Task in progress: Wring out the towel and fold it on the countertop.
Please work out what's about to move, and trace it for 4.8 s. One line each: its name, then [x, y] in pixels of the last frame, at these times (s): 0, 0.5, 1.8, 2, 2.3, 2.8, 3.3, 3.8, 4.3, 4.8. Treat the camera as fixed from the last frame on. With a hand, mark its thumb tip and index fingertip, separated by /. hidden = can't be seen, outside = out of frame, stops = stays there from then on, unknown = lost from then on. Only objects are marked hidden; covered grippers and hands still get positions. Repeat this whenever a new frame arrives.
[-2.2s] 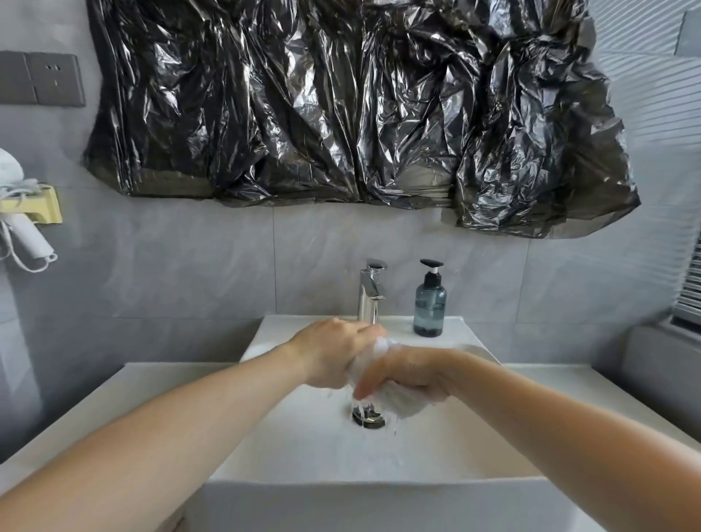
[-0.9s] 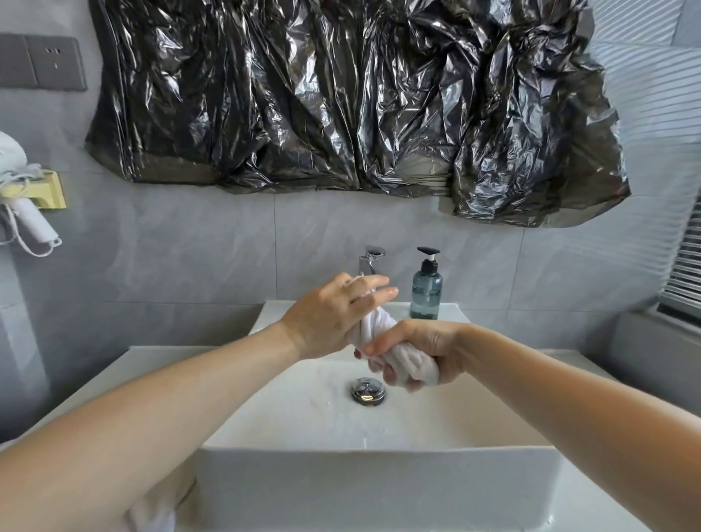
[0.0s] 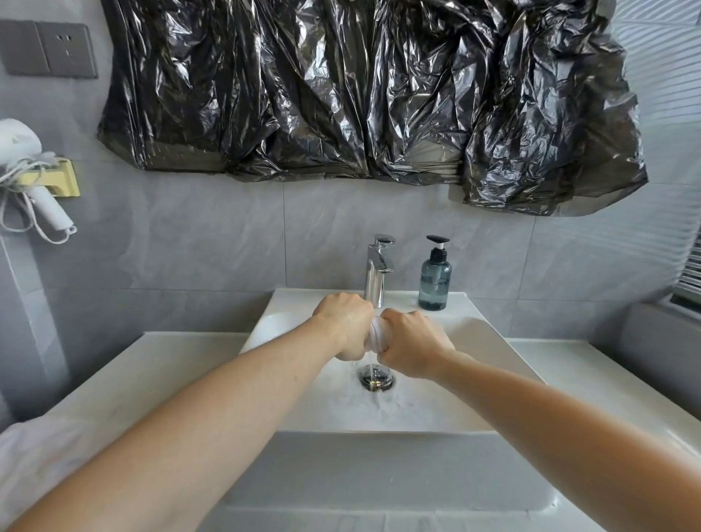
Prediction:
white towel: [378, 335] [387, 342] [385, 339] [369, 346] [364, 340] [369, 354] [383, 351] outside outside outside
left hand: [348, 333]/[356, 328] [354, 323]/[384, 285] [351, 346]/[378, 294] [341, 330]/[360, 315] [332, 338]/[346, 326] [342, 361]/[346, 354] [376, 374]/[369, 319] [291, 524]/[319, 502] outside [260, 502]/[249, 512]
right hand: [389, 349]/[387, 333] [379, 366]/[362, 368] [377, 375]/[375, 369] [364, 393]/[374, 383] [367, 375]/[375, 367] [378, 365]/[376, 354] [380, 400]/[401, 354] [392, 466]/[389, 503] [363, 492]/[348, 505] [463, 458]/[479, 506]

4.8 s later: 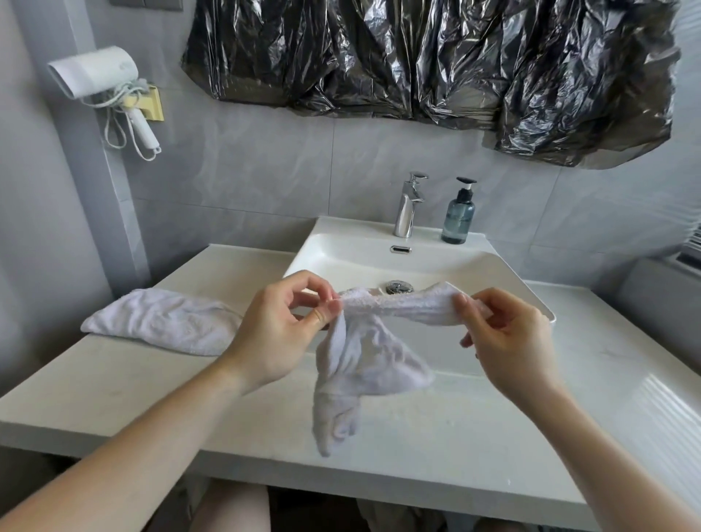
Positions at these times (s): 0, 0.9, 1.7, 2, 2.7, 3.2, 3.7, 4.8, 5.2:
white towel: [365, 349] [356, 280] [446, 301] [431, 229] [430, 321] [466, 294] [504, 322] [423, 266] [395, 467]
left hand: [337, 303]/[330, 308] [364, 206]/[354, 229] [423, 325]/[409, 299] [405, 222]/[399, 223] [387, 218]/[371, 202] [468, 226]/[455, 221] [477, 116]/[447, 145] [318, 169]/[337, 157] [301, 466]/[297, 464]
right hand: [461, 295]/[467, 322] [491, 253]/[523, 246] [526, 162]/[502, 179] [643, 218]/[611, 221] [472, 196]/[457, 228] [550, 185]/[550, 211] [544, 233]/[513, 260] [492, 173]/[505, 187] [446, 479]/[461, 470]

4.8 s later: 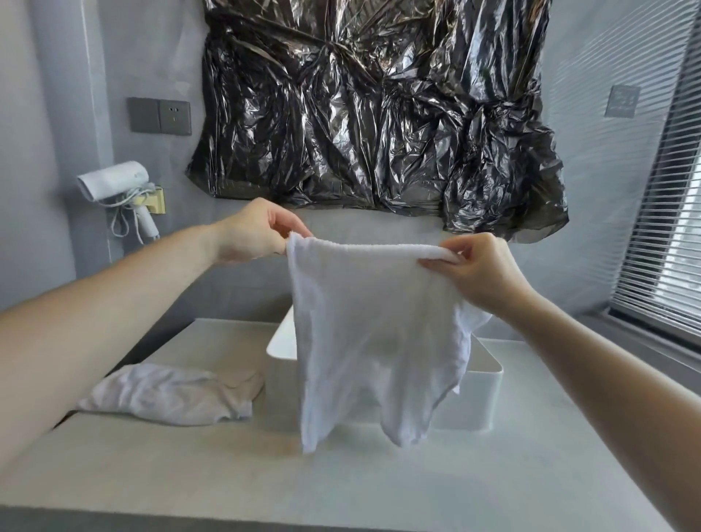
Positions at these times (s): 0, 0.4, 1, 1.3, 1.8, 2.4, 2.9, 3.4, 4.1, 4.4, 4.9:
white towel: [378, 329] [367, 507] [368, 478] [384, 476] [384, 470] [352, 465] [365, 483] [332, 464] [202, 365] [207, 317] [228, 349]
left hand: [298, 261]/[312, 252] [285, 510]/[282, 508] [310, 432]/[313, 404] [391, 481]/[380, 436] [376, 468]/[372, 431] [345, 524]/[347, 458] outside/[322, 510] [253, 433]/[271, 444] [152, 327]/[160, 325] [167, 276]/[169, 278] [214, 343]/[212, 326]
right hand: [421, 260]/[432, 269] [408, 510]/[419, 500] [410, 445]/[409, 409] [408, 466]/[430, 442] [407, 461]/[411, 447] [370, 514]/[376, 436] outside/[398, 491] [421, 452]/[395, 435] [279, 332]/[268, 329] [265, 289]/[264, 290] [248, 332]/[251, 319]

